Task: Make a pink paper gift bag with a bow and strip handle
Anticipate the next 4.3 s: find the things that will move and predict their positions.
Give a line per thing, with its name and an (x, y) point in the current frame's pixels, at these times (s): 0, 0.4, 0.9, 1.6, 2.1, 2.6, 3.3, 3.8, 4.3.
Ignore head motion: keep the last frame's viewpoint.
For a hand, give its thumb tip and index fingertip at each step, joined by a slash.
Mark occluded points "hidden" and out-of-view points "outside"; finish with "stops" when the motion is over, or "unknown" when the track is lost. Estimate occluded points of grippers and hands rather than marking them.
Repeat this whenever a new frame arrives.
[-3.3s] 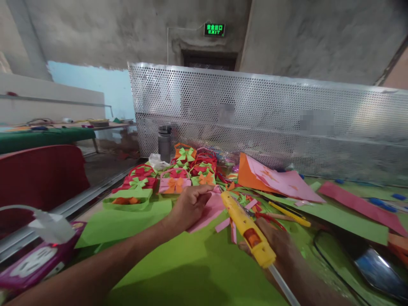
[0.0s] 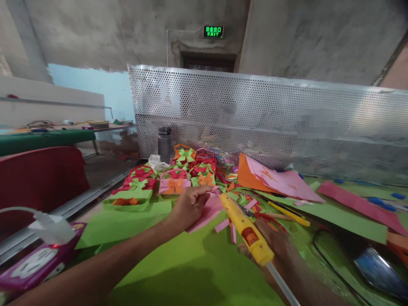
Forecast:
yellow hot glue gun: (247, 229) (247, 226) (233, 224) (261, 263) stops
pink paper gift bag: (209, 212) (210, 212) (207, 199) (220, 233) (229, 251) (229, 255) (231, 254) stops
left hand: (207, 195)/(219, 195) (207, 195)/(219, 194) (201, 185)/(213, 181) (219, 208)/(230, 214) (231, 224)/(233, 238) (231, 224)/(234, 239) (230, 226)/(240, 235) (235, 227)/(242, 240) (236, 228)/(238, 245)
right hand: (245, 240)/(250, 245) (247, 239)/(250, 242) (245, 231)/(239, 215) (252, 220)/(249, 222) (252, 225)/(241, 224) (253, 234)/(245, 227) (253, 231)/(246, 227) (255, 229)/(248, 230) (257, 233)/(248, 237)

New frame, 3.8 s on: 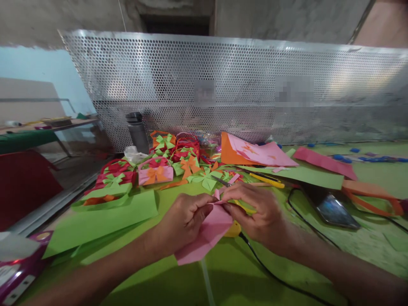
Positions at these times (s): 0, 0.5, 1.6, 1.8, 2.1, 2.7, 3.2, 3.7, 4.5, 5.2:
left hand: (210, 204)/(218, 214) (211, 205)/(214, 220) (217, 213)/(221, 215) (219, 215)/(223, 212) (215, 213)/(222, 209) (216, 217)/(222, 215) (215, 219)/(219, 222) (214, 218)/(217, 224) (214, 222)/(215, 227) (211, 215)/(216, 224)
right hand: (228, 203)/(221, 204) (230, 205)/(222, 211) (226, 210)/(221, 215) (227, 212)/(221, 215) (226, 212)/(222, 214) (225, 215)/(223, 218) (223, 217)/(224, 223) (225, 219)/(223, 222) (221, 223)/(223, 226) (222, 219)/(226, 227)

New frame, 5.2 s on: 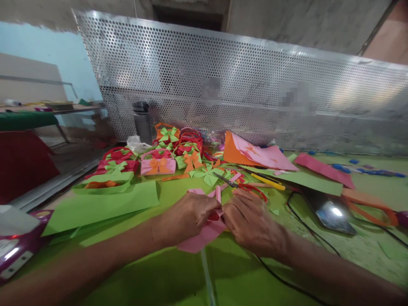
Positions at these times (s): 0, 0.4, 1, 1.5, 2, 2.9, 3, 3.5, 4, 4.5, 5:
pink paper gift bag: (207, 229) (206, 230) (208, 228) (207, 228) (202, 203) (196, 197) (197, 196) (193, 197) (194, 177) (208, 178) (212, 174)
left hand: (214, 208)/(218, 217) (213, 208)/(215, 220) (217, 204)/(222, 212) (213, 206)/(222, 214) (203, 184)/(211, 189) unknown
right hand: (225, 212)/(228, 220) (227, 213)/(228, 222) (230, 209)/(227, 220) (230, 210)/(228, 220) (228, 204)/(221, 185) (218, 193)/(214, 180) (218, 194)/(214, 182) (218, 192)/(217, 172) (217, 196)/(213, 174) (229, 178)/(222, 171) (232, 171)/(231, 182)

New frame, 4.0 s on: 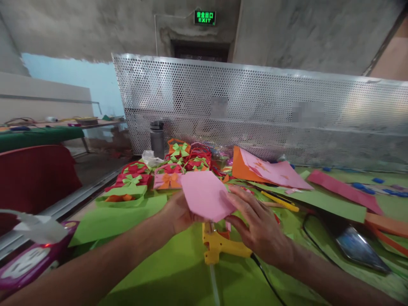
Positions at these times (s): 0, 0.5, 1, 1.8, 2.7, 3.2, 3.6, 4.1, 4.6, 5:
pink paper gift bag: (207, 196) (220, 196) (223, 193) (215, 213) (208, 201) (197, 193) (192, 197) (208, 225) (213, 237) (202, 209)
long pink paper strip: hidden hidden hidden hidden hidden hidden hidden (240, 161) (225, 186) (201, 166)
left hand: (206, 185)/(215, 187) (210, 195)/(223, 214) (209, 190)/(196, 194) (216, 200)/(204, 211) (210, 184)/(205, 189) (200, 180)/(195, 176) (194, 183)/(190, 186) (208, 206)/(197, 221) (211, 216)/(212, 224) (199, 196)/(196, 206)
right hand: (228, 216)/(225, 194) (241, 199)/(233, 191) (243, 191)/(242, 202) (238, 198)/(232, 206) (241, 188)/(236, 187) (226, 206)/(220, 204) (218, 196)/(222, 198) (237, 164)/(234, 161) (226, 193)/(217, 196) (230, 201)/(230, 196)

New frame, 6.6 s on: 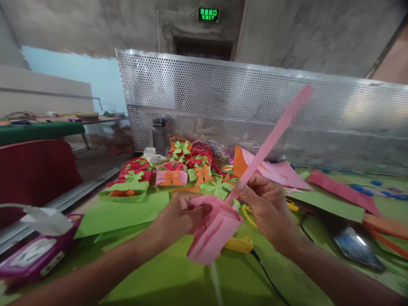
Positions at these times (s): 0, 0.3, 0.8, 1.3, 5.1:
yellow hot glue gun: (238, 245) (238, 245) (238, 245) (238, 245) (243, 235)
pink paper gift bag: (213, 228) (215, 232) (218, 233) (204, 199) (207, 217)
long pink paper strip: (268, 146) (268, 160) (250, 163) (201, 161) (209, 171)
left hand: (217, 207)/(214, 219) (220, 211)/(213, 223) (220, 215)/(223, 219) (202, 186)/(200, 191) (211, 197)/(216, 208)
right hand: (235, 185)/(237, 194) (230, 186)/(233, 194) (223, 187)/(222, 199) (229, 225)/(232, 223) (259, 237)/(260, 245)

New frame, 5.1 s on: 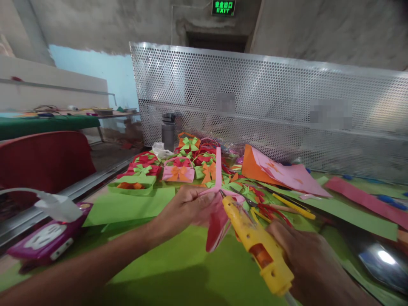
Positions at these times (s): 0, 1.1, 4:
yellow hot glue gun: (256, 244) (264, 230) (263, 227)
right hand: (272, 245)/(273, 254) (259, 245)/(270, 251) (258, 244)/(269, 250)

